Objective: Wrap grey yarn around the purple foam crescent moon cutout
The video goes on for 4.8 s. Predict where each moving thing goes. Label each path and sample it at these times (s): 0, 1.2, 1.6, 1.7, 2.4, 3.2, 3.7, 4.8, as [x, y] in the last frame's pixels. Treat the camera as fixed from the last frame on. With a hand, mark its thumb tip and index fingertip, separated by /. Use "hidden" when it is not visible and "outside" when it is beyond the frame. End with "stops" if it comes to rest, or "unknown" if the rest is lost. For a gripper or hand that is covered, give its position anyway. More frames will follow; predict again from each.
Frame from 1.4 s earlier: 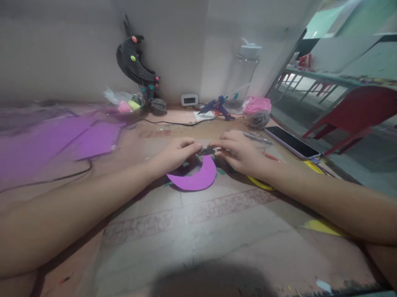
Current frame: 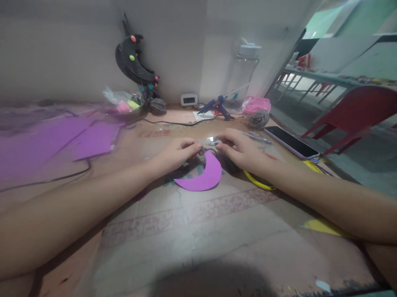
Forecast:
purple foam crescent moon: [208, 177] [203, 180] [206, 179] [206, 179] [212, 178] [211, 165] [216, 147] [205, 112]
grey yarn strand: [204, 152] [203, 153] [204, 152] [204, 152] [205, 151] [201, 142] [201, 143] [189, 137]
left hand: [203, 146]/[197, 157] [203, 146]/[198, 157] [204, 145]/[198, 157] [204, 146]/[197, 158] [206, 147]/[199, 159] [198, 138]/[198, 149] [194, 134]/[197, 146] [182, 123]/[187, 136]
right hand: [216, 145]/[212, 140] [215, 151]/[210, 148] [217, 146]/[211, 143] [219, 143]/[213, 137] [217, 145]/[211, 146] [219, 146]/[221, 149] [226, 154]/[225, 152] [218, 160]/[202, 144]

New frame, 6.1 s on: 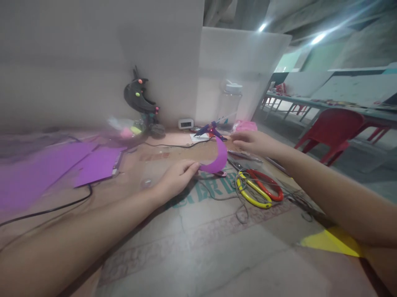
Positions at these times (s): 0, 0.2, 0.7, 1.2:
purple foam crescent moon: [220, 160] [219, 162] [221, 168] [215, 170]
blue hot glue gun: [209, 130] [209, 130] [210, 125] [240, 119]
left hand: [199, 164]/[198, 176] [201, 166]/[204, 170] [200, 166]/[201, 169] [197, 161]/[198, 167]
right hand: [232, 144]/[228, 139] [219, 140]/[220, 132] [212, 132]/[214, 129] [233, 132]/[234, 130]

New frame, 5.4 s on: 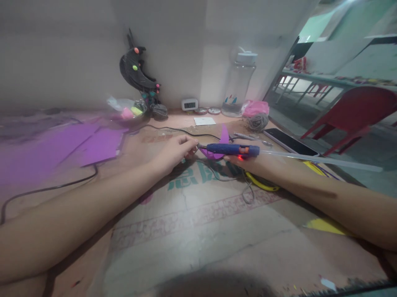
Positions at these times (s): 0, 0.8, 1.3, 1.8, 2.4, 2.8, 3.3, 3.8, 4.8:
purple foam crescent moon: [220, 144] [215, 153] [219, 151] [221, 153] [224, 153] [223, 154] [210, 131] [212, 137] [214, 153]
blue hot glue gun: [234, 150] [235, 149] [243, 132] [227, 98] [210, 108] [200, 108] stops
grey yarn strand: [230, 180] [229, 180] [230, 181] [229, 179] [233, 178] [230, 179] [228, 176] [215, 165] [241, 120]
left hand: [199, 141]/[194, 149] [199, 141]/[194, 149] [200, 141]/[195, 148] [201, 143]/[196, 150] [202, 145]/[197, 151] [203, 145]/[198, 151] [191, 132]/[188, 139] [189, 131]/[188, 138] [196, 138]/[194, 144]
right hand: [226, 154]/[226, 152] [224, 154]/[231, 155] [234, 139]/[236, 145] [227, 107]/[228, 111] [211, 114]/[214, 116] [202, 116]/[205, 115] [222, 108]/[218, 110] [214, 174]/[220, 165] [258, 99]/[249, 102]

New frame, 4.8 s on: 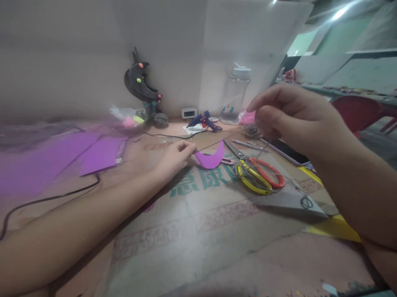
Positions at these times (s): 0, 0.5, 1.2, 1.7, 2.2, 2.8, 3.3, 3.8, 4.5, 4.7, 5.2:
purple foam crescent moon: [214, 160] [226, 171] [228, 171] [232, 167] [231, 148] [226, 138] [225, 140] [226, 139] [225, 140] [227, 139] [225, 148]
grey yarn strand: [239, 130] [217, 151] [207, 157] [207, 158] [210, 159] [208, 157] [205, 157] [205, 157] [206, 158] [205, 156] [201, 153]
left hand: [196, 146]/[194, 152] [203, 152]/[198, 159] [203, 152]/[199, 159] [206, 155]/[199, 164] [210, 159]/[203, 166] [206, 155]/[205, 152] [208, 162]/[206, 157] [201, 161]/[203, 157] [203, 162]/[205, 159] [202, 160]/[205, 155] [199, 151]/[198, 157]

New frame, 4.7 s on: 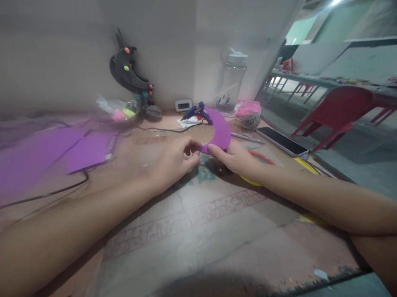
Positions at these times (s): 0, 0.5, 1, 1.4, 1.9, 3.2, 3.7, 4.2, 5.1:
purple foam crescent moon: [222, 131] [220, 140] [230, 167] [230, 168] [230, 162] [218, 130] [220, 129] [219, 129] [217, 128]
grey yarn strand: [200, 149] [195, 146] [202, 158] [202, 156] [202, 155] [202, 150] [203, 150] stops
left hand: [197, 154]/[200, 148] [193, 144]/[192, 150] [200, 156]/[196, 163] [200, 157]/[197, 163] [199, 153]/[197, 160] [202, 153]/[198, 151] [202, 153]/[204, 147] [203, 155]/[202, 154] [200, 150]/[200, 151]
right hand: [209, 145]/[217, 157] [204, 158]/[201, 145] [205, 157]/[205, 157] [203, 156]/[204, 156] [205, 151]/[205, 157] [207, 146]/[211, 160] [208, 146]/[211, 158] [207, 148]/[213, 161] [208, 146]/[213, 149]

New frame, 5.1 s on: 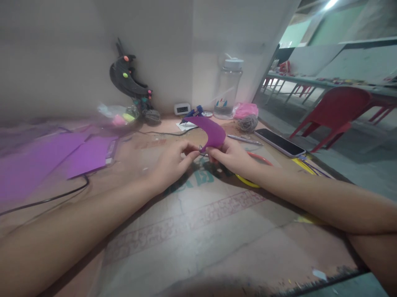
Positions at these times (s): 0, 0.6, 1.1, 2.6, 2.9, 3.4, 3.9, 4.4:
purple foam crescent moon: [214, 131] [215, 168] [210, 168] [206, 173] [207, 175] [207, 174] [205, 170] [204, 171]
blue hot glue gun: [195, 112] [195, 112] [195, 112] [195, 112] [189, 111] [197, 105] [230, 140] [227, 148]
grey yarn strand: [203, 152] [200, 154] [198, 149] [207, 202] [207, 204] [207, 204] [211, 202] [212, 200]
left hand: [199, 153]/[198, 154] [195, 144]/[192, 155] [195, 145]/[191, 156] [197, 150]/[192, 161] [197, 151]/[194, 162] [197, 150]/[195, 161] [195, 148]/[190, 159] [193, 147]/[190, 158]
right hand: [206, 149]/[211, 152] [207, 162]/[208, 158] [205, 159]/[204, 147] [202, 127]/[202, 116] [198, 125]/[200, 119] [211, 125]/[212, 130] [226, 150]/[228, 157] [221, 156]/[222, 160]

